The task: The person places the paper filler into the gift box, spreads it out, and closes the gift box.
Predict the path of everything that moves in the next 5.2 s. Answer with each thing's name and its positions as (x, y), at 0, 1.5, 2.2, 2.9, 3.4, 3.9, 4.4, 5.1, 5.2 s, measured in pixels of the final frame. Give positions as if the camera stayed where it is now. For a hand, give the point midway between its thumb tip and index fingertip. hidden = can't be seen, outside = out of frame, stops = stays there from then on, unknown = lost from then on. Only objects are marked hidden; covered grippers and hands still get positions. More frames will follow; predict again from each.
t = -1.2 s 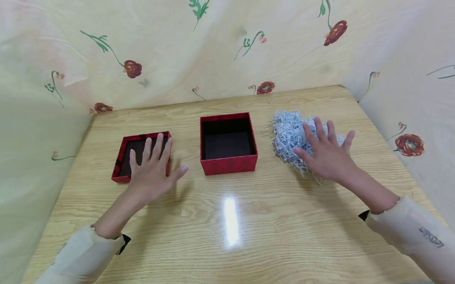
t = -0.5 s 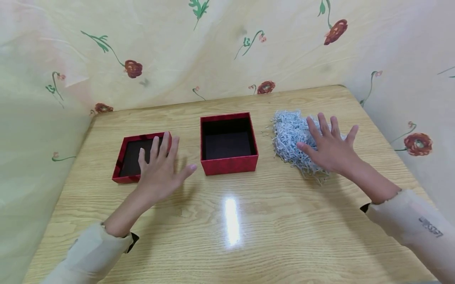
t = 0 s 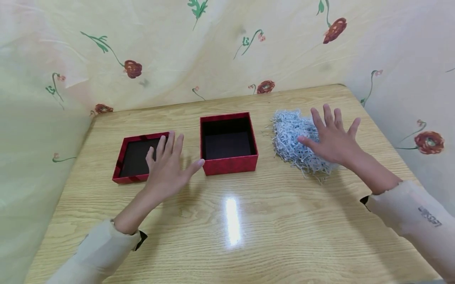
left hand: (199, 147) (219, 145) stops
right hand: (314, 122) (310, 119) (304, 120) (301, 129) (301, 134) (304, 135) (306, 137) (310, 134) (313, 131)

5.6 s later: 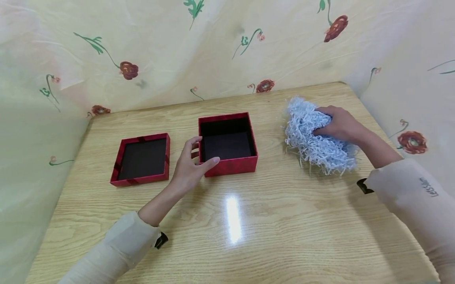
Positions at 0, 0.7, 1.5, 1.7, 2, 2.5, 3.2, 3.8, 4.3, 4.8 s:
light blue shredded paper filler: (318, 136) (320, 122) (323, 97) (318, 93) (312, 87) (295, 88) (280, 97) (260, 104) (249, 112) (244, 117)
right hand: (319, 122) (319, 108) (325, 83) (325, 73) (319, 66) (300, 68) (276, 84) (257, 91) (247, 98) (241, 104)

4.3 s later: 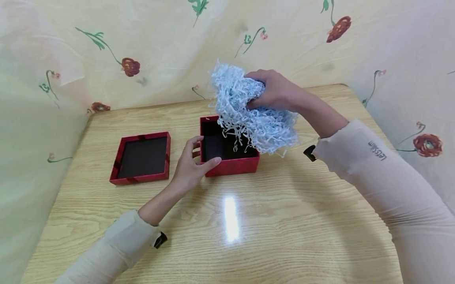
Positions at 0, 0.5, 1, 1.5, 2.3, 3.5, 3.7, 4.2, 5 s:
light blue shredded paper filler: (252, 110) (246, 115) (242, 123) (236, 134) (232, 138) (231, 139) (232, 140) (233, 141) (232, 145)
right hand: (250, 96) (244, 103) (239, 109) (232, 122) (226, 133) (221, 132) (219, 128) (220, 119) (216, 138)

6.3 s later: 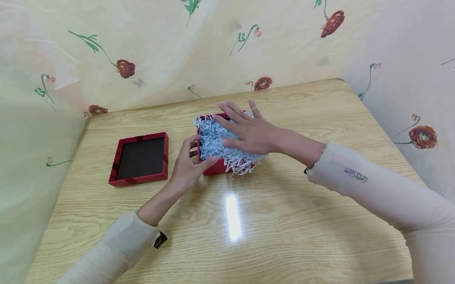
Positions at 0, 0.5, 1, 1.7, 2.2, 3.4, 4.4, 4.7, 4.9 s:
right hand: (225, 129) (232, 130) (235, 137) (219, 140) (218, 144) (236, 131) (252, 147) (246, 147) (243, 144)

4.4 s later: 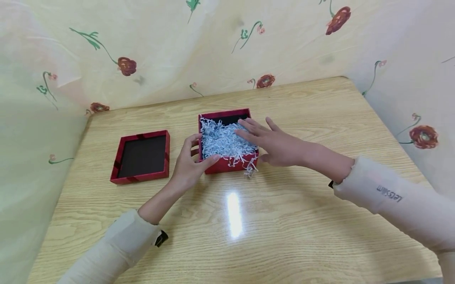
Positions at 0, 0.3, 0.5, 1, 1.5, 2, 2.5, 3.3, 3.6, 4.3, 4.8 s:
right hand: (255, 147) (249, 147) (245, 144) (239, 131) (237, 125) (245, 121) (236, 112) (223, 132) (219, 139) (221, 149) (218, 144)

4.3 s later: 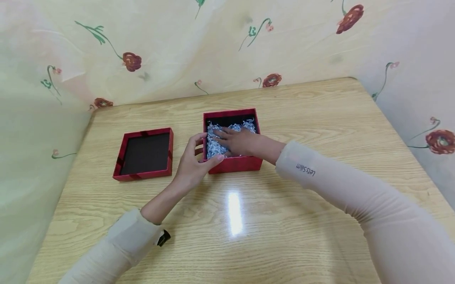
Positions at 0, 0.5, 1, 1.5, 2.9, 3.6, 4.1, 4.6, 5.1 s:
left hand: (221, 143) (221, 143) (221, 143) (221, 144) (210, 141) (167, 134) (135, 130) (123, 132) (125, 140)
right hand: (225, 149) (222, 143) (231, 125) unknown

